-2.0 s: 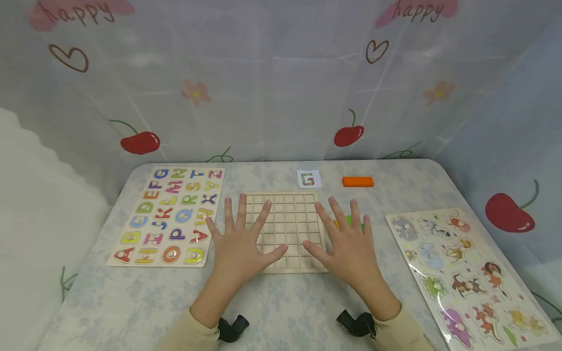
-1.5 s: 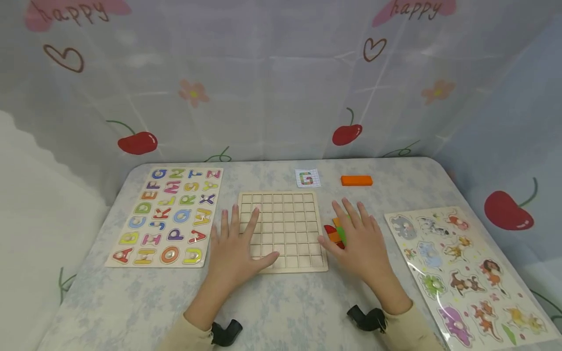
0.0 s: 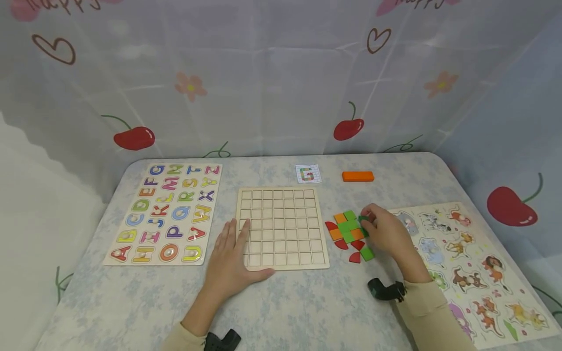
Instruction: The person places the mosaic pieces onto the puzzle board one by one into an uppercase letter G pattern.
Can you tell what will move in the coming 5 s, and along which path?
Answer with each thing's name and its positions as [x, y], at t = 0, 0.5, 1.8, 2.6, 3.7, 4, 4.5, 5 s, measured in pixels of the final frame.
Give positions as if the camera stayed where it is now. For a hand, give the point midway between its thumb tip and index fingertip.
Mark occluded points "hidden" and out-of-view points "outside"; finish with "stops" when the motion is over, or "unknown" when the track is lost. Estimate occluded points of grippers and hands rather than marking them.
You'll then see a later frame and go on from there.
dark green quarter-circle tile: [363, 218] [351, 212] [297, 200] [289, 202] stops
orange square tile: [340, 218] [340, 218] [340, 218] [340, 218] [340, 219] [340, 219] [341, 217] [307, 204]
right hand: [363, 220] [350, 214] [296, 201] [290, 204] [336, 213] [340, 218] [340, 217] [307, 204]

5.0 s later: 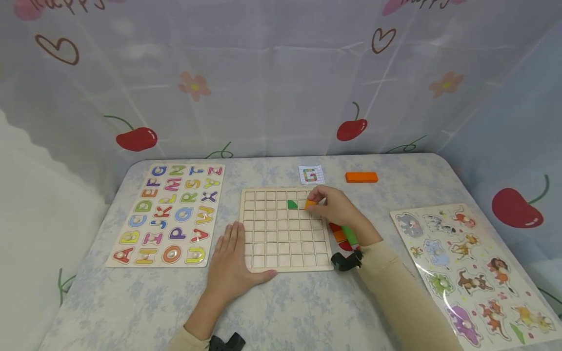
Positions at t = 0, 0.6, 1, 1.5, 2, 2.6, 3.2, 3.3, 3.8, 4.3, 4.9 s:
orange square tile: [311, 205] [282, 202] stops
light green square tile: [353, 217] [353, 217] [353, 217] [353, 217] [353, 217] [352, 218] [320, 204] [312, 204] [274, 205] stops
right hand: [311, 205] [282, 203] [281, 206] [321, 204] [357, 217] [355, 218] [323, 204] [314, 203] [278, 205] [274, 204] [280, 209]

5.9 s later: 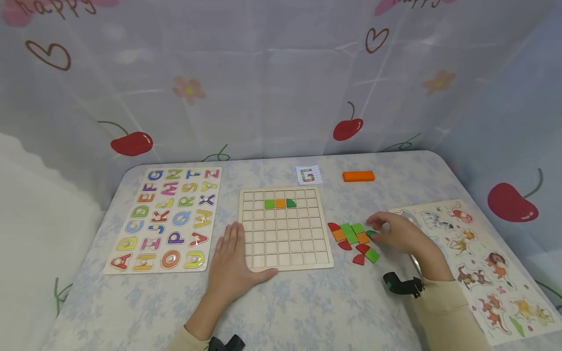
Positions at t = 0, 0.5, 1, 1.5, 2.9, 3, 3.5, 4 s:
dark green quarter-circle tile: [371, 234] [371, 230] [370, 228] [350, 211] [260, 205] stops
right hand: [370, 231] [371, 233] [369, 230] [348, 212] [260, 205] [260, 205] [266, 213] [319, 219]

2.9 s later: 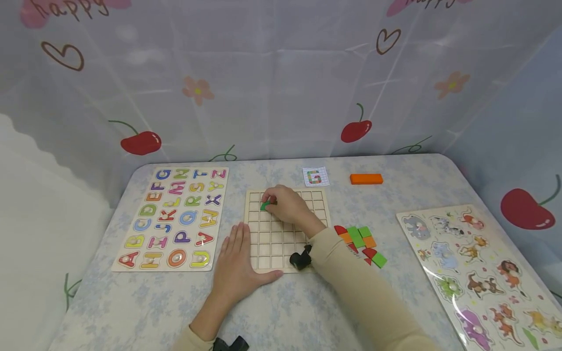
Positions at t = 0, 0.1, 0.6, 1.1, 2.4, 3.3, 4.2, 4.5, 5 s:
light green square tile: [353, 232] [353, 232] [353, 232] hidden [354, 233] [310, 213] [267, 214] stops
right hand: [266, 206] [266, 206] [272, 214] [325, 221] [357, 231] [311, 214] [268, 216] stops

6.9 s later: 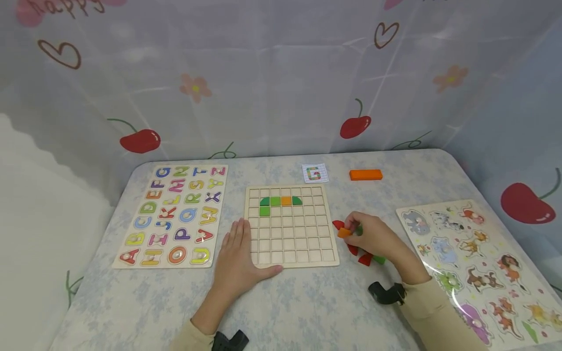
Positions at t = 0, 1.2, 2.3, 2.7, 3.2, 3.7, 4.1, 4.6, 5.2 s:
orange square tile: [344, 232] [273, 216] [264, 222] stops
light green square tile: [363, 229] [363, 229] [363, 229] [363, 229] [363, 229] [362, 226] [343, 221] [292, 221] [263, 230]
right hand: [348, 235] [276, 217] [281, 222] [337, 220] [363, 229] [361, 227] [343, 219] [292, 221] [265, 231]

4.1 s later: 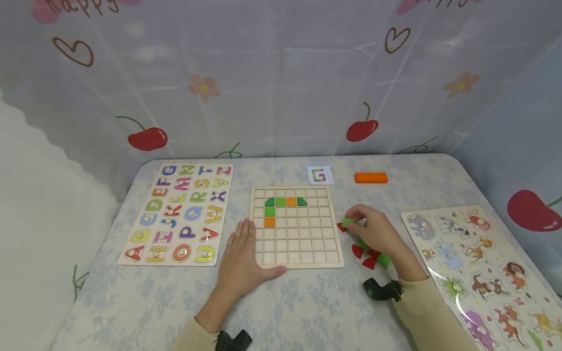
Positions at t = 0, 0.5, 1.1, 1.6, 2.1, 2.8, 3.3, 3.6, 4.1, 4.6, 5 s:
light green square tile: [348, 223] [297, 222] [268, 230] stops
red quarter-circle tile: [342, 227] [342, 227] [342, 227] [342, 227] [344, 226] [346, 225] [348, 223] [347, 225] [311, 226] [274, 240] [269, 242]
right hand: [348, 222] [297, 222] [270, 231] [272, 238] [320, 223] [348, 223] [347, 226] [347, 226] [310, 228] [274, 242] [269, 246]

